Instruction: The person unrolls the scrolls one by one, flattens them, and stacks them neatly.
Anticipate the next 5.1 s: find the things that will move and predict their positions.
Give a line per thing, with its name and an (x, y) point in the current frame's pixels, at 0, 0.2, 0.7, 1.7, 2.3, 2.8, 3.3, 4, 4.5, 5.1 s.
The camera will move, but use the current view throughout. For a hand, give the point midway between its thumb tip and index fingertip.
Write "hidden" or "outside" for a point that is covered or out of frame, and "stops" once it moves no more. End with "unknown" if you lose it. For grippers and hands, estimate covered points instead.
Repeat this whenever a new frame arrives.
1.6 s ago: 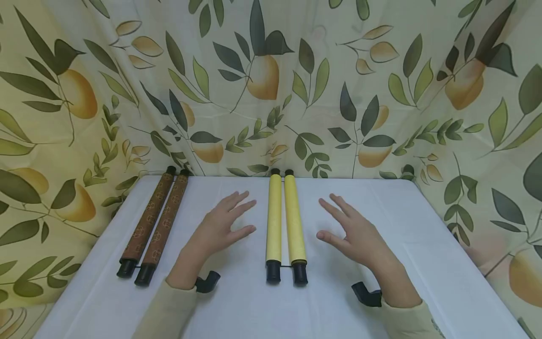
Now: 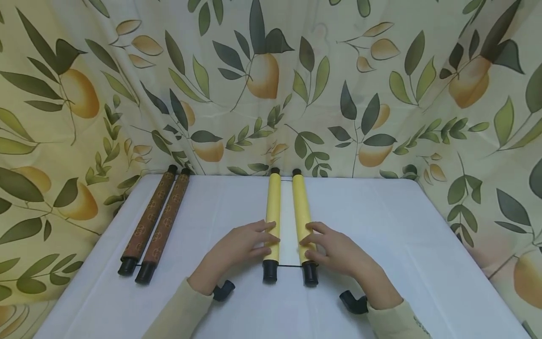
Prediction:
left hand: (285, 248) (284, 247) (285, 247) (283, 247) (282, 243) (275, 241) (271, 241) (269, 239) (267, 238) (263, 237)
right hand: (312, 251) (312, 253) (317, 252) (320, 249) (318, 248) (323, 248) (329, 248) (336, 247) (338, 246) (343, 246)

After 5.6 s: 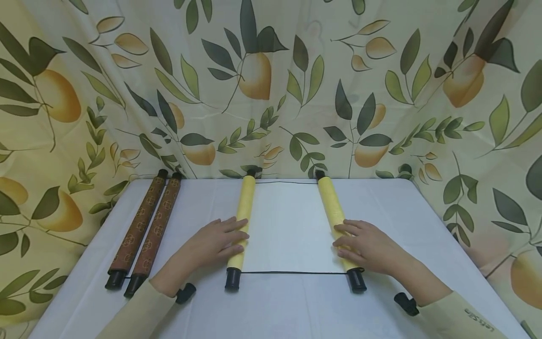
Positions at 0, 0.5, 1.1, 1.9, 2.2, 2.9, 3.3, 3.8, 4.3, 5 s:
left hand: (255, 243) (253, 242) (251, 242) (246, 241) (244, 241) (238, 240) (236, 241) (232, 240) (228, 238) (220, 235)
right hand: (346, 249) (349, 249) (353, 251) (357, 247) (360, 247) (369, 244) (373, 245) stops

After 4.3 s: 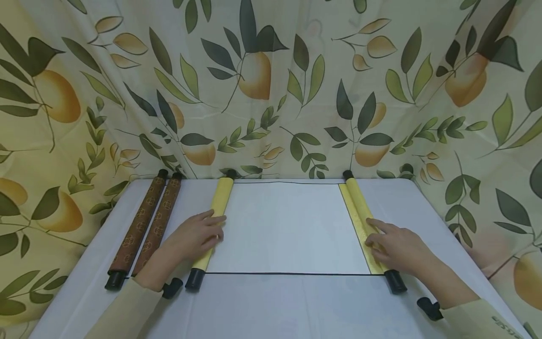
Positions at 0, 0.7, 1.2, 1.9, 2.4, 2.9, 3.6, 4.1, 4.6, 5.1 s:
brown patterned scroll: (148, 226) (148, 226) (148, 226) (148, 226) (148, 226) (148, 226) (149, 225) (145, 228) (159, 220) (202, 215)
left hand: (228, 239) (220, 236) (209, 237) (207, 237) (169, 229) (152, 221) (153, 225) (152, 226) (163, 225) (208, 212)
right hand: (378, 249) (376, 248) (374, 247) (353, 234) (282, 230) (195, 221) (166, 221) (166, 221) (179, 215) (221, 210)

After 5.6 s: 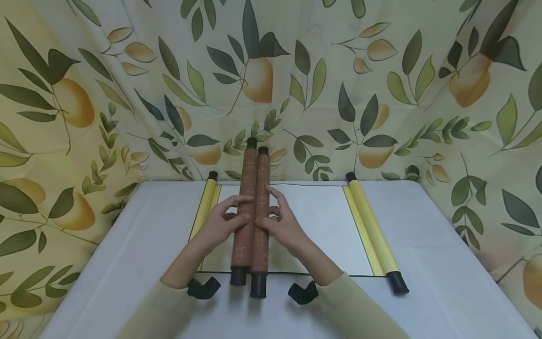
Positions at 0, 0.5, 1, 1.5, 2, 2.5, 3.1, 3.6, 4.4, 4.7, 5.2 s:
brown patterned scroll: (254, 213) (274, 214) (274, 215) (275, 214) stops
left hand: (259, 203) (278, 210) (276, 210) (274, 209) (272, 207) (272, 206) (271, 206) stops
right hand: (271, 204) (288, 208) (291, 208) (293, 208) (295, 206) (298, 204) (300, 206) stops

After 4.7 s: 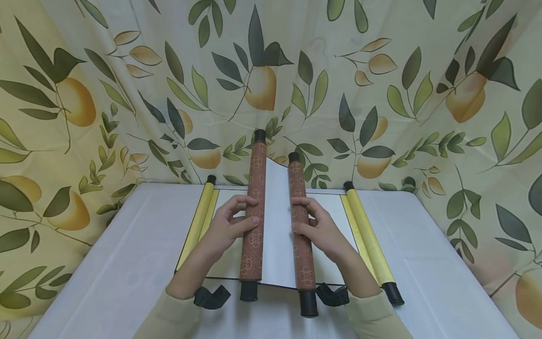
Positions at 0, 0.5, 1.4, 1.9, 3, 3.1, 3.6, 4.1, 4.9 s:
left hand: (267, 211) (267, 211) (263, 209) (262, 208) (260, 207) (260, 207) (259, 206) (257, 205) (254, 204)

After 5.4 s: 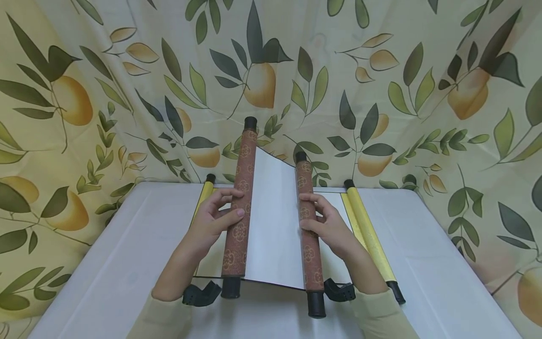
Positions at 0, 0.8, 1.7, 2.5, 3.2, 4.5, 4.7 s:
left hand: (253, 203) (250, 201) (247, 201) (246, 200) (243, 199) (239, 196) (238, 196)

